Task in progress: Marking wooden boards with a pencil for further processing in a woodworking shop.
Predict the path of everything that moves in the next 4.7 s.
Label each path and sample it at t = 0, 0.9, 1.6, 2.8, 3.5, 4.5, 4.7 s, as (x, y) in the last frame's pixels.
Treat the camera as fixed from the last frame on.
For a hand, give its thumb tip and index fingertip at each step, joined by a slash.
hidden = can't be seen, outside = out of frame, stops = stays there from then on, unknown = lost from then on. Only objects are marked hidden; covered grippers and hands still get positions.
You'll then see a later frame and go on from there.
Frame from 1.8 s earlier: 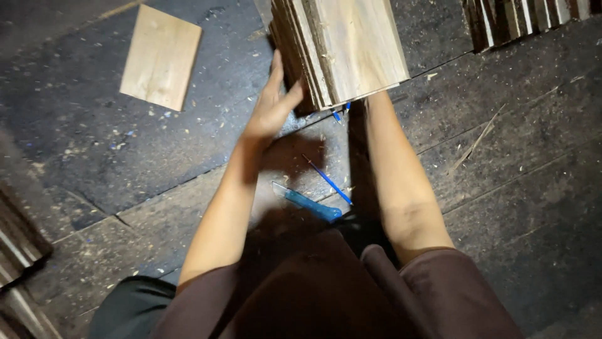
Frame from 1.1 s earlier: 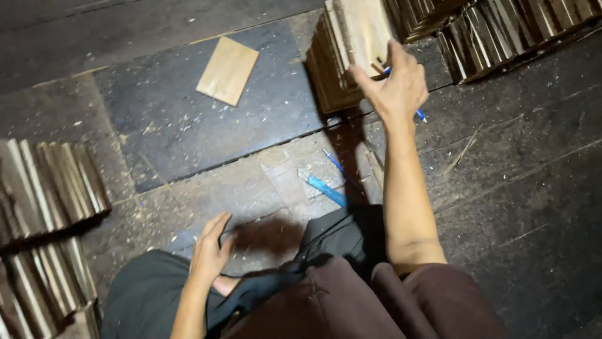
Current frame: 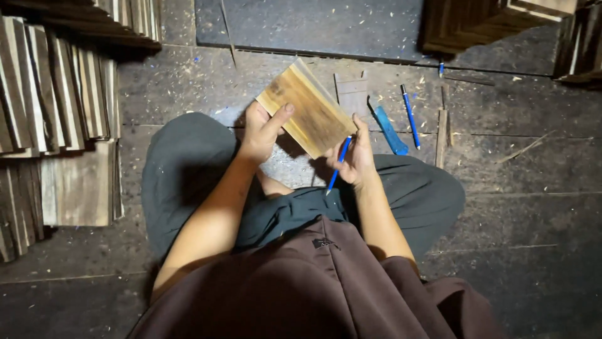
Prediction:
pale yellowish wooden board: (307, 108) (319, 111) (314, 125) (286, 117) stops
tapered brown template: (353, 98) (353, 98) (353, 98) (353, 98) (335, 111) (289, 116) (291, 120)
blue mechanical pencil: (339, 164) (345, 169) (347, 171) (374, 157) (346, 141) (307, 156) (309, 158)
left hand: (291, 108)/(289, 105) (288, 108)/(298, 108) (297, 112)/(292, 119) (262, 92)/(278, 94) (248, 89)/(282, 93) stops
right hand: (360, 115)/(331, 123) (338, 157)/(335, 127) (337, 140)/(336, 134) (338, 127)/(361, 116) (323, 141)/(344, 122) (286, 149)/(313, 125) (287, 153)/(314, 128)

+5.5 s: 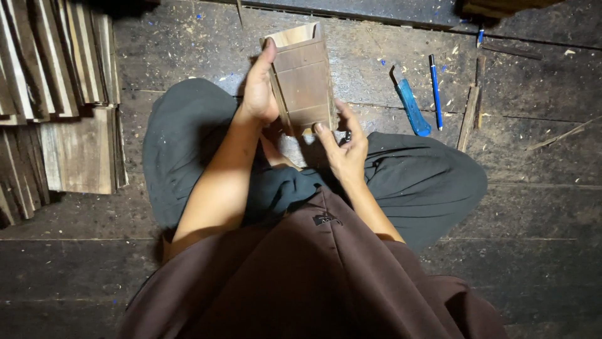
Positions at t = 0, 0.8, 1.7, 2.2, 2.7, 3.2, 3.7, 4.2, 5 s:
pale yellowish wooden board: (299, 81) (304, 81) (312, 82) (311, 84) (315, 88) (316, 87) (317, 85) (315, 81) (299, 68)
tapered brown template: (303, 83) (306, 85) (322, 84) (327, 83) (328, 89) (327, 89) (326, 86) (320, 84) (350, 80)
blue mechanical pencil: (346, 137) (351, 136) (342, 144) (350, 133) (332, 134) (331, 135) hidden hidden hidden
left hand: (267, 46)/(297, 42) (272, 48)/(290, 41) (294, 62)/(293, 47) (309, 78)/(304, 48) (306, 73)/(309, 51) (309, 73)/(314, 49) (306, 67)/(312, 44) (298, 68)/(304, 43) (279, 47)/(282, 36)
right hand: (318, 128)/(340, 101) (320, 129)/(338, 105) (333, 122)/(337, 107) (325, 123)/(348, 100) (305, 128)/(342, 94) (305, 125)/(340, 95) (305, 122)/(343, 94) (303, 122)/(340, 93) (330, 105)/(361, 87)

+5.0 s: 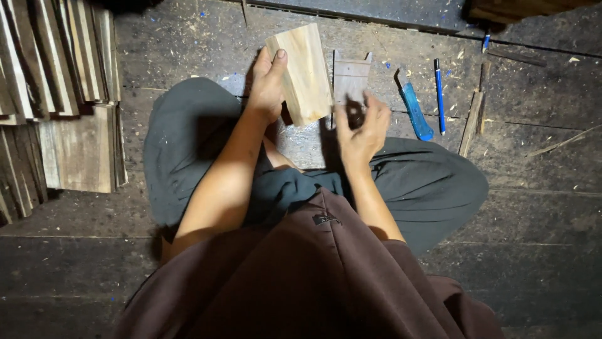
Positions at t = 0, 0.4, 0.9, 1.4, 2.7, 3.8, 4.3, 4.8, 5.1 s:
pale yellowish wooden board: (301, 74) (304, 70) outside outside outside hidden hidden hidden hidden
brown streaked wooden board: hidden hidden outside outside outside outside (316, 36) (307, 47) (308, 40)
tapered brown template: (351, 87) (357, 58) stops
blue mechanical pencil: hidden (355, 136) (389, 65) outside outside (358, 99) (370, 108) (378, 114) (376, 116)
left hand: (281, 55)/(284, 44) (289, 59)/(285, 44) (298, 31)/(290, 15) (306, 31)/(303, 15) (311, 41)/(307, 19) (305, 35)/(300, 18) (310, 48)/(307, 30) (304, 75)/(279, 36) (305, 94)/(286, 19)
right hand: (332, 111)/(362, 93) (308, 116)/(312, 97) (402, 25)/(402, 25) outside outside (427, 30)/(375, 23) (310, 81)/(337, 53) (338, 90)/(360, 67) (333, 94)/(360, 67)

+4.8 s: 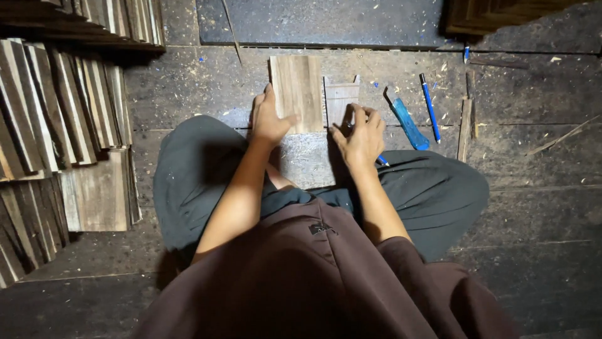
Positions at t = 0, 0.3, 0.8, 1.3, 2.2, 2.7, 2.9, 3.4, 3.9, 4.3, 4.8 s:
brown streaked wooden board: (296, 94) (295, 92) (302, 89) (298, 86) (305, 98) (305, 101) (305, 100) (309, 104) (313, 115) (315, 117) (309, 96)
blue mechanical pencil: (374, 152) (373, 153) (374, 149) hidden hidden hidden hidden (370, 119) (361, 145) (362, 123) (345, 87)
left hand: (297, 119)/(270, 85) (299, 139)/(273, 73) (308, 131)/(282, 78) (298, 133)/(286, 81) (260, 81)/(273, 87) (264, 79)/(276, 94) (265, 82)/(277, 91) (267, 81)/(277, 101) (271, 83)/(278, 108) (284, 106)/(287, 114) (285, 124)/(285, 114)
right hand: (331, 131)/(351, 108) (327, 136)/(351, 107) (332, 132)/(356, 103) (337, 128)/(360, 103) (336, 125)/(359, 103) (336, 127)/(359, 104) (335, 127)/(358, 105) (362, 108)/(353, 103) (351, 132)/(348, 105) (328, 121)/(334, 108) (323, 85)/(332, 86)

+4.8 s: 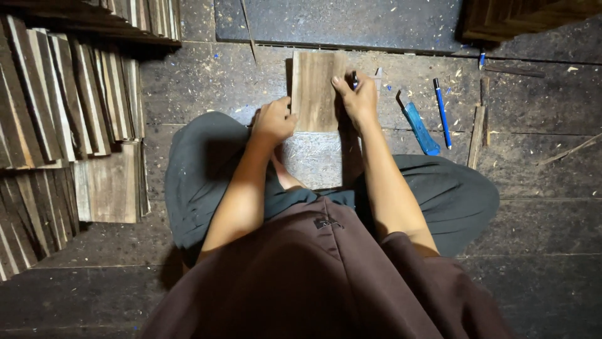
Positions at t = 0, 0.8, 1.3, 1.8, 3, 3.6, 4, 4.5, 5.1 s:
brown streaked wooden board: (318, 91) (307, 83) (312, 81) (312, 81) (312, 81) (312, 81) (316, 89) (330, 105) (333, 107)
tapered brown template: (371, 87) (371, 87) (336, 96) (318, 89) (317, 80) (316, 81) (320, 86) hidden hidden
blue mechanical pencil: (355, 83) (384, 143) hidden hidden (339, 115) (353, 113) (351, 111) (367, 115) (368, 117)
left hand: (292, 118)/(293, 108) (299, 127)/(278, 86) (301, 127)/(282, 81) (297, 116)/(288, 78) (309, 120)/(295, 75) (307, 114)/(300, 75) (311, 105)/(288, 77) (325, 99)/(304, 101) (319, 96)/(307, 105)
right hand: (333, 80)/(341, 81) (341, 117)/(370, 95) (323, 116)/(352, 90) (315, 118)/(335, 99) (319, 108)/(337, 87) (336, 113)/(341, 94) (330, 108)/(344, 98) (339, 103)/(352, 102) (347, 102)/(357, 104)

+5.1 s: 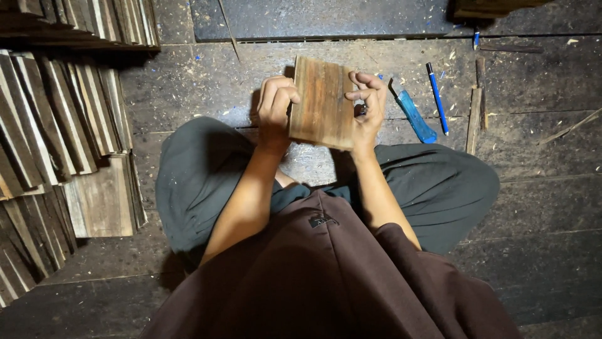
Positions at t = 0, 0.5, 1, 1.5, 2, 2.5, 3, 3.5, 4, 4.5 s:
brown streaked wooden board: (324, 103) (323, 100) (312, 86) (308, 80) (289, 69) stops
tapered brown template: hidden hidden (316, 85) (311, 78) (293, 65) stops
blue mechanical pencil: (360, 110) (361, 107) (347, 109) (341, 99) (343, 104) (361, 98) (343, 79) (327, 47) (332, 108) (338, 78)
left hand: (307, 92)/(296, 103) (308, 86)/(296, 93) (302, 105)/(281, 73) (300, 97)/(282, 71) (293, 93)/(279, 67) (288, 91)/(290, 69) (299, 101)/(294, 72) (294, 94)/(292, 67) (293, 89)/(291, 68) (290, 86)/(290, 68)
right hand: (338, 96)/(349, 97) (330, 92)/(344, 91) (323, 107)/(339, 91) (322, 100)/(337, 86) (330, 100)/(339, 88) (388, 86)/(363, 88) (342, 82)/(344, 76) (321, 45)/(321, 42) (325, 105)/(326, 104) (329, 73)/(337, 85)

